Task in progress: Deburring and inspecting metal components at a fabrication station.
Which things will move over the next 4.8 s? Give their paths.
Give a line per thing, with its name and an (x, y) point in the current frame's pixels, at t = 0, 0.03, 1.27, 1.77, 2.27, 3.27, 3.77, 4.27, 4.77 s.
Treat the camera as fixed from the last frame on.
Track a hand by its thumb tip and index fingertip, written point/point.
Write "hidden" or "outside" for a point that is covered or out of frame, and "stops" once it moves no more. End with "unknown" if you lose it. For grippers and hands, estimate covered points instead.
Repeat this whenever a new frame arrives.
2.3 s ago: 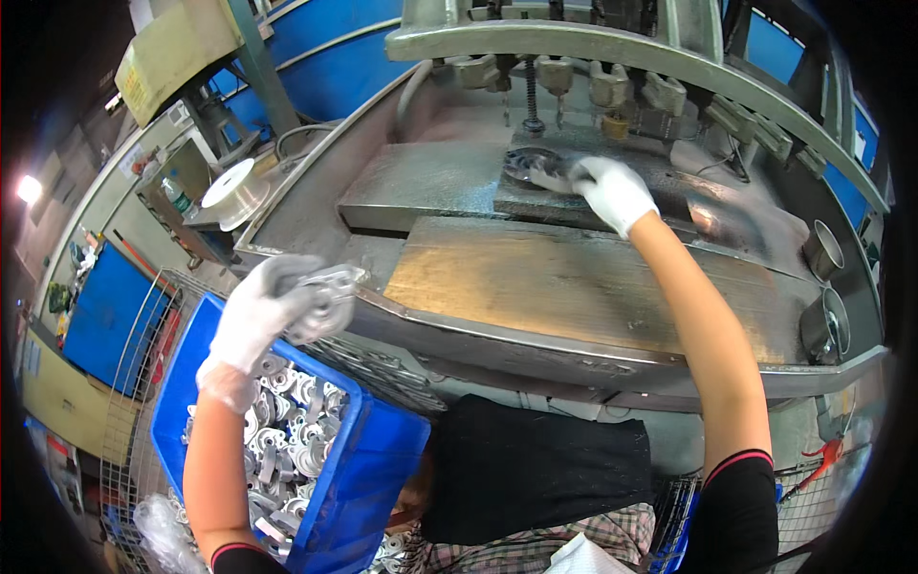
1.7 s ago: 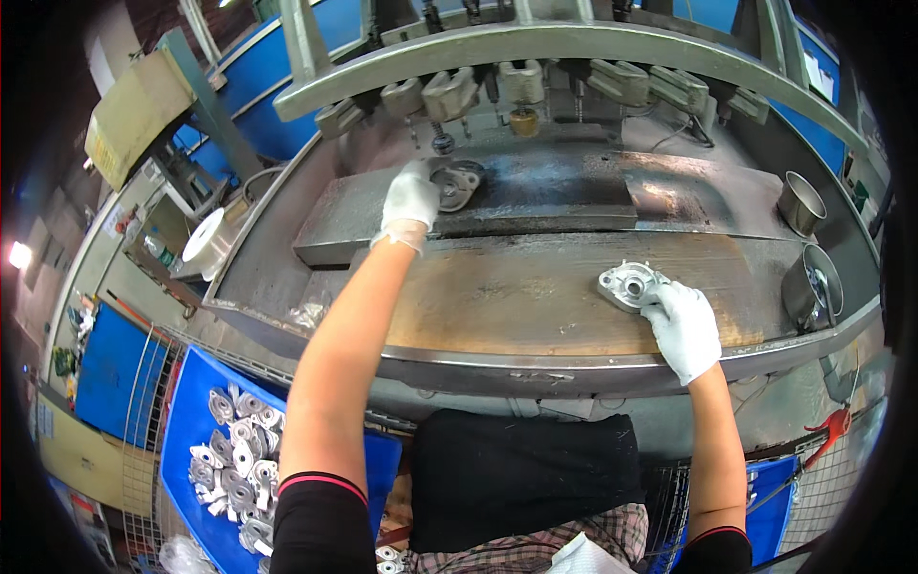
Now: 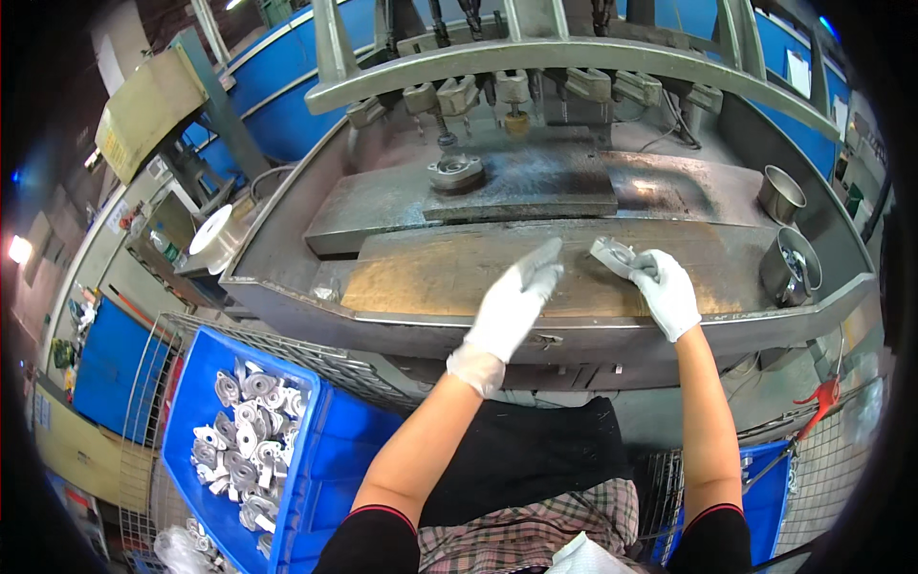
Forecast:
silver cast metal flange housing: (614, 257) (613, 256) (499, 406) stops
red air blow gun: (825, 395) (825, 395) (825, 386) (587, 435) (561, 425) (547, 415) (534, 402) (532, 400) (544, 398)
left hand: (555, 266)/(549, 242) (558, 276)/(552, 250) (486, 382)/(496, 391) (484, 388)/(494, 398) (481, 388)/(495, 389) (495, 413)/(495, 396) (517, 420)/(515, 401) (479, 401)/(496, 385) (488, 397)/(511, 385)
right hand: (633, 278)/(636, 271) (634, 277)/(637, 270) (813, 394)/(816, 387) (589, 448)/(596, 446) (561, 436)/(574, 438) (548, 426)/(561, 428) (535, 413)/(550, 413) (538, 410)/(552, 410) (543, 410)/(558, 411)

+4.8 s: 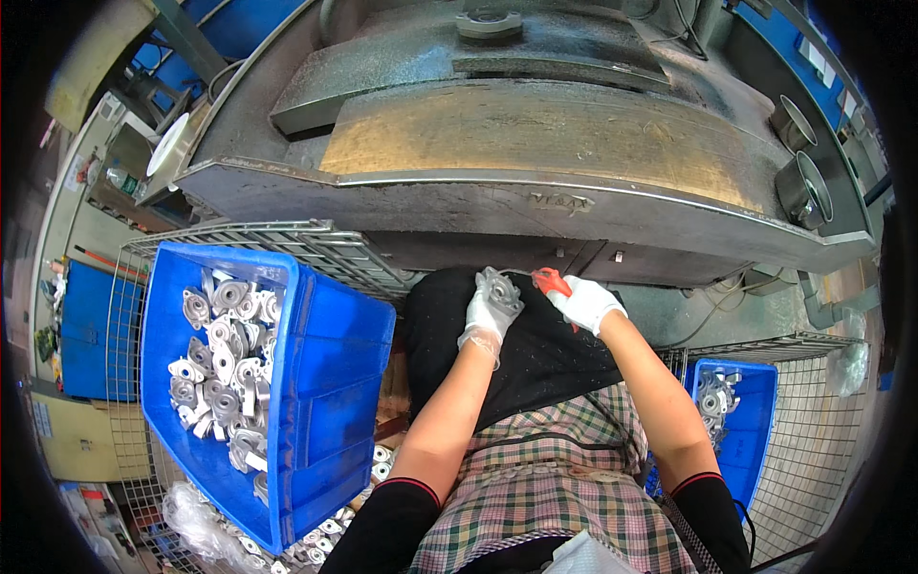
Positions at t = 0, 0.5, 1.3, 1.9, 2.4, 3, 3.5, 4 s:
silver cast metal flange housing: (499, 291) (504, 291) (504, 289) (503, 289) (503, 288) (504, 289) (501, 290) (537, 291)
red air blow gun: (551, 281) (548, 285) (552, 282) (546, 292) (558, 319) (569, 315) (577, 310) (690, 311)
left hand: (482, 282)/(505, 269) (523, 307)/(516, 283) (520, 307)/(515, 283) (521, 302)/(515, 280) (478, 273)/(505, 264) (489, 278)/(502, 266) (478, 277)/(491, 273) (520, 260)/(544, 262)
right hand: (551, 294)/(564, 297) (551, 298)/(563, 296) (556, 294)/(568, 293) (553, 307)/(566, 303) (566, 334)/(580, 326) (574, 328)/(588, 322) (579, 327)/(594, 323) (686, 334)/(694, 309)

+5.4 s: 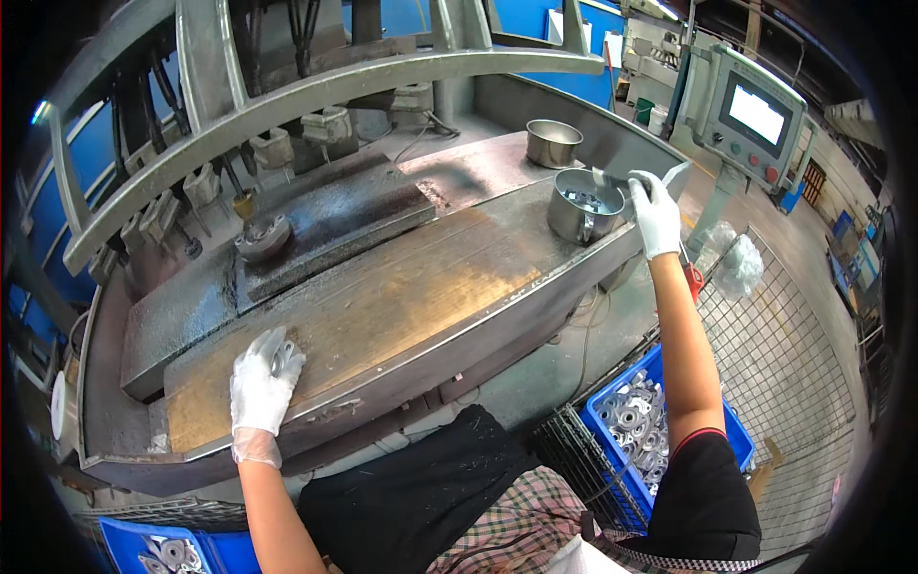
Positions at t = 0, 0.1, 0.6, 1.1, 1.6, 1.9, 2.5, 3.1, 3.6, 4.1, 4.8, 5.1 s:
silver cast metal flange housing: (284, 356) (286, 357) (290, 354) (291, 353) (294, 349) (296, 346) (298, 344) (305, 350) (297, 350) (287, 352) (254, 333) (295, 349)
dark-handled brush: (610, 179) (605, 191) (451, 142) (352, 155) (314, 199) (306, 203) (278, 225) (253, 246) (266, 241) (525, 176) (603, 203) (611, 210)
left hand: (296, 362)/(278, 333) (297, 363)/(279, 333) (302, 360)/(280, 336) (302, 359)/(282, 336) (305, 357)/(286, 335) (307, 354)/(289, 333) (307, 353)/(290, 336) (305, 351)/(290, 336) (302, 352)/(288, 333) (297, 359)/(279, 334) (276, 346)/(250, 305) (310, 361)/(297, 331)
right hand: (632, 184)/(633, 177) (628, 187)/(628, 180) (495, 133)/(490, 129) (421, 136)/(414, 134) (375, 175)/(378, 170) (335, 187)/(343, 185) (292, 207)/(298, 202) (250, 249)/(261, 251) (251, 243)/(263, 245) (568, 171)/(564, 166) (624, 193)/(625, 188) (661, 219)/(655, 211)

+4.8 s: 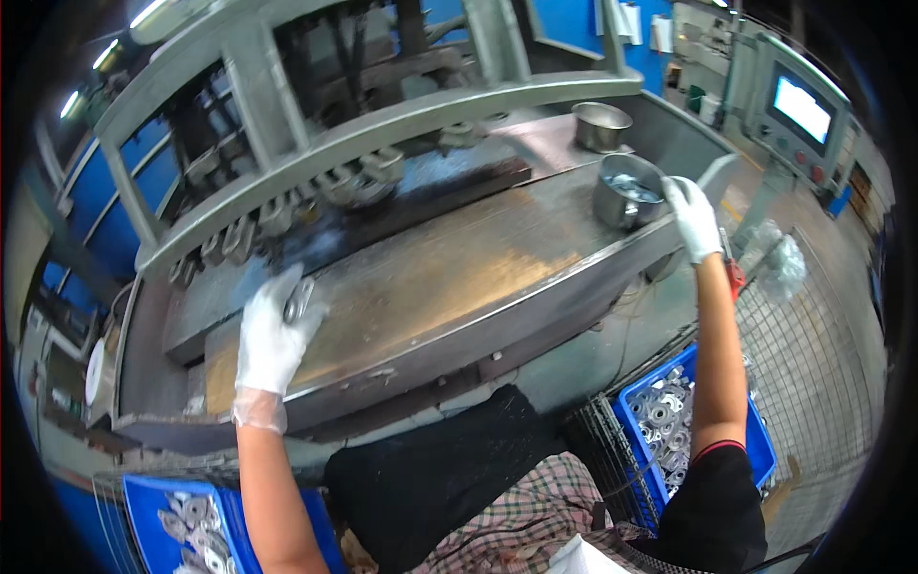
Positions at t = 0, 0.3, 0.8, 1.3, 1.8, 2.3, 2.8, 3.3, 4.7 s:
silver cast metal flange housing: (298, 300) (338, 317) (335, 317) (340, 306) (382, 406) (405, 440) (411, 435) (408, 438) (405, 440)
red air blow gun: (734, 278) (734, 278) (734, 278) (734, 278) (729, 282) (625, 283) (438, 460) (423, 466) (432, 461)
left hand: (319, 313)/(296, 274) (351, 329)/(341, 300) (341, 330)/(327, 288) (352, 324)/(338, 287) (334, 392)/(385, 373) (375, 434)/(405, 423) (383, 432)/(404, 417) (379, 435)/(405, 420) (377, 437)/(402, 420)
right hand: (670, 183)/(672, 179) (705, 213)/(700, 205) (736, 241)/(730, 230) (755, 271)/(756, 262) (726, 306)/(725, 299) (666, 280)/(652, 278) (464, 462)/(483, 443) (447, 466)/(466, 446) (458, 462)/(476, 443)

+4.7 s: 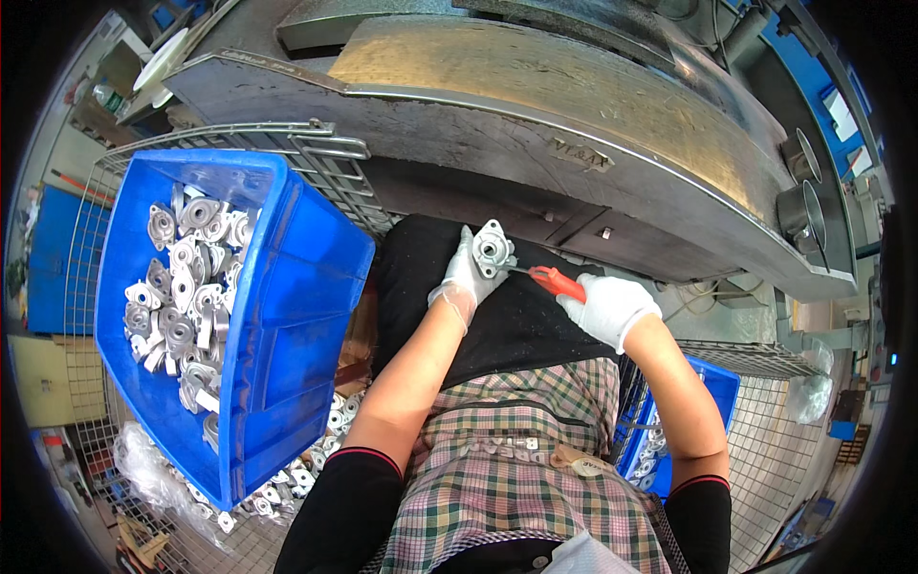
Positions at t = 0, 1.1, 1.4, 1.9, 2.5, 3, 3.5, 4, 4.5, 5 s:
silver cast metal flange housing: (491, 248) (493, 250) (492, 250) (490, 251) (489, 251) (488, 250) (490, 252) (555, 259) (629, 317) (715, 380)
red air blow gun: (556, 283) (542, 244) (543, 243) (552, 247) (550, 251) (553, 285) (658, 299) (807, 357) (803, 351) (803, 351)
left hand: (464, 227)/(502, 227) (470, 229)/(497, 229) (471, 229)/(499, 229) (469, 228)/(498, 228) (467, 231)/(497, 232) (463, 230)/(496, 228) (461, 229)/(499, 231) (529, 226)/(572, 244) (630, 291)/(640, 293) (557, 252)/(550, 247)
right hand: (564, 302)/(584, 295) (548, 259)/(567, 260) (549, 259)/(568, 261) (558, 263)/(575, 264) (555, 268)/(572, 269) (559, 305)/(579, 302) (641, 324)/(645, 314) (797, 353)/(795, 362) (639, 330)/(651, 298) (714, 381)/(713, 380)

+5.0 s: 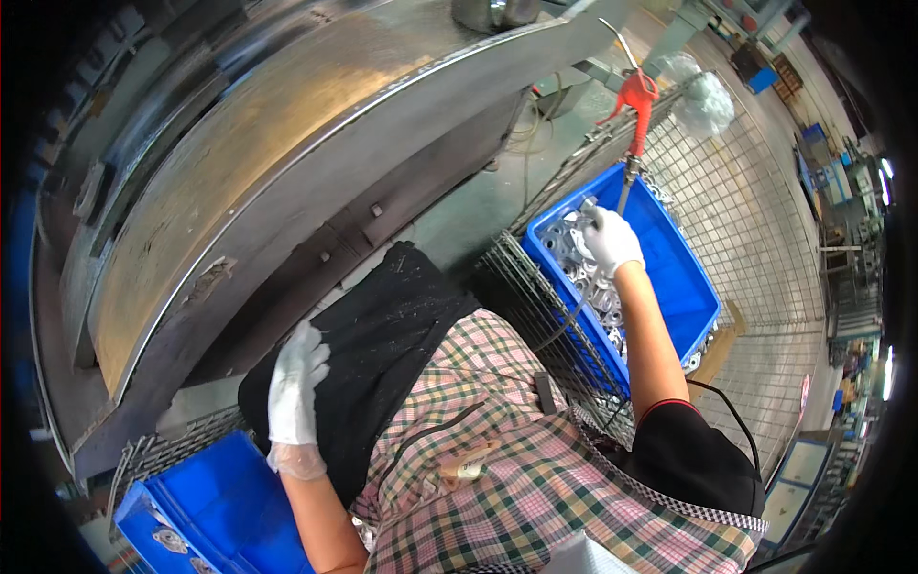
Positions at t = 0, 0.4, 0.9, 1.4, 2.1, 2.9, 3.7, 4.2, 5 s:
silver cast metal flange housing: (89, 189) (89, 189) (89, 189) (89, 189) (92, 199) (209, 176) (212, 177) (204, 172) (205, 173)
silver cast metal flange housing: hidden hidden hidden (255, 567) (109, 503) (107, 185) (112, 184) (104, 186) (110, 182)
left hand: (292, 345)/(305, 327) (246, 492)/(220, 456) (211, 553)/(208, 551) (266, 560)/(264, 569) (120, 514)/(106, 511) (103, 205)/(106, 195) (115, 200)/(107, 200) (100, 203)/(95, 196) (106, 199)/(104, 187)
right hand: (586, 221)/(587, 219) (455, 185)/(442, 176) (263, 158)/(256, 156) (172, 198)/(166, 193) (110, 180)/(115, 174) (262, 181)/(252, 172) (258, 179)/(254, 170) (252, 175)/(245, 168) (252, 171)/(247, 165)

